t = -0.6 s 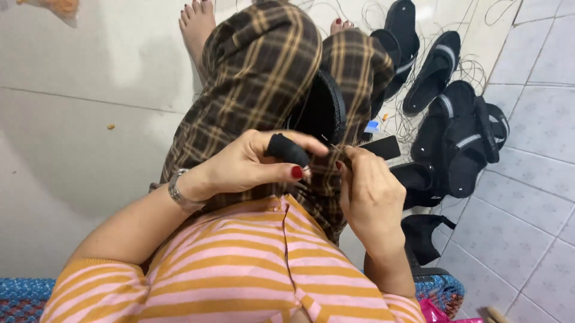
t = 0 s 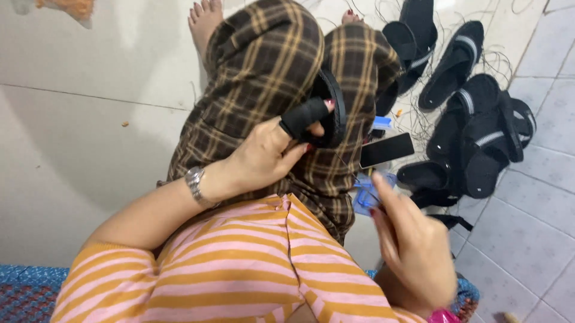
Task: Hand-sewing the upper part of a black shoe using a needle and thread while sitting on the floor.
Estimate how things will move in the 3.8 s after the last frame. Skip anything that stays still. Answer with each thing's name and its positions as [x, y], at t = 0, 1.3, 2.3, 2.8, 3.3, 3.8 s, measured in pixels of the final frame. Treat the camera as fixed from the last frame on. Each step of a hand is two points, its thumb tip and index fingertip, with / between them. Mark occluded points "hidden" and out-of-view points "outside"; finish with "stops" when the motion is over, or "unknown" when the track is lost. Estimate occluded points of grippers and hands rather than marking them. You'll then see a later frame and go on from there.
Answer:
wooden-handled sewing awl: [381, 208] [528, 226] [354, 202] [366, 161] [375, 161] [369, 160]
black sewing thread: [346, 166] [297, 122] [321, 170] [301, 133] hidden hidden
left hand: [310, 147]/[326, 129] [116, 19]/[77, 9] [318, 151]/[295, 146] [123, 70]/[73, 65] [325, 149]/[319, 106] [329, 145]/[324, 109]
right hand: [373, 212]/[368, 179] [570, 243]/[569, 217] [321, 190]/[318, 187] [361, 168]/[342, 145] [379, 170]/[348, 139] [365, 173]/[348, 138]

